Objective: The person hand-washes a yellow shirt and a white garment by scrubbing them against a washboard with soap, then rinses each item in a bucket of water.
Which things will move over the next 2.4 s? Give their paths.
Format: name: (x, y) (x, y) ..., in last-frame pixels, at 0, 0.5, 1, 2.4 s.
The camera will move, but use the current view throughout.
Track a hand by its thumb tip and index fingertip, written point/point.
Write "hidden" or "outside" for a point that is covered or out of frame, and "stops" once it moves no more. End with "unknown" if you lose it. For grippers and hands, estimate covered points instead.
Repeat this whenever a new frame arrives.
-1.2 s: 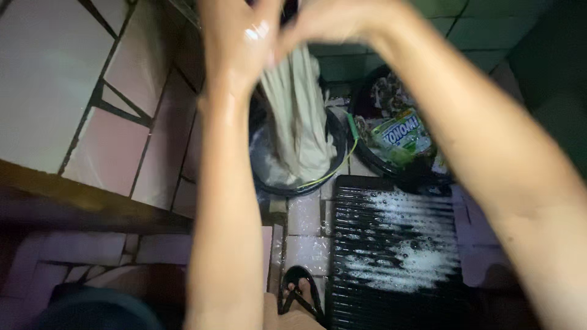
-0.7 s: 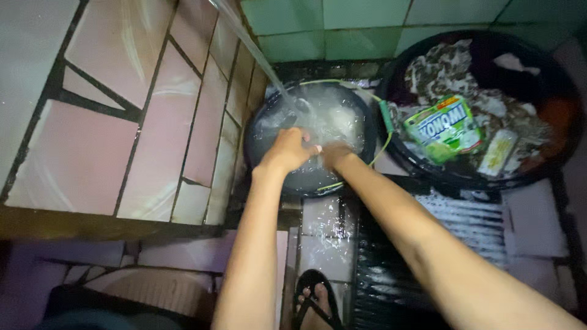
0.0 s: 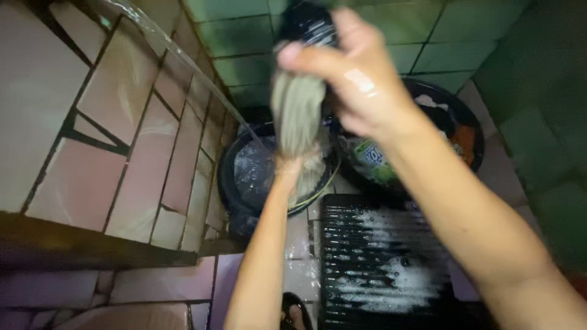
white garment with black trim: (300, 108) (375, 135) (369, 198) (330, 187)
left hand: (311, 149)/(302, 140) (369, 135)/(375, 92) (333, 141)/(362, 113) (344, 150)/(334, 130)
right hand: (290, 58)/(298, 26) (400, 147)/(379, 151) (428, 194)/(350, 179) (329, 221)/(319, 204)

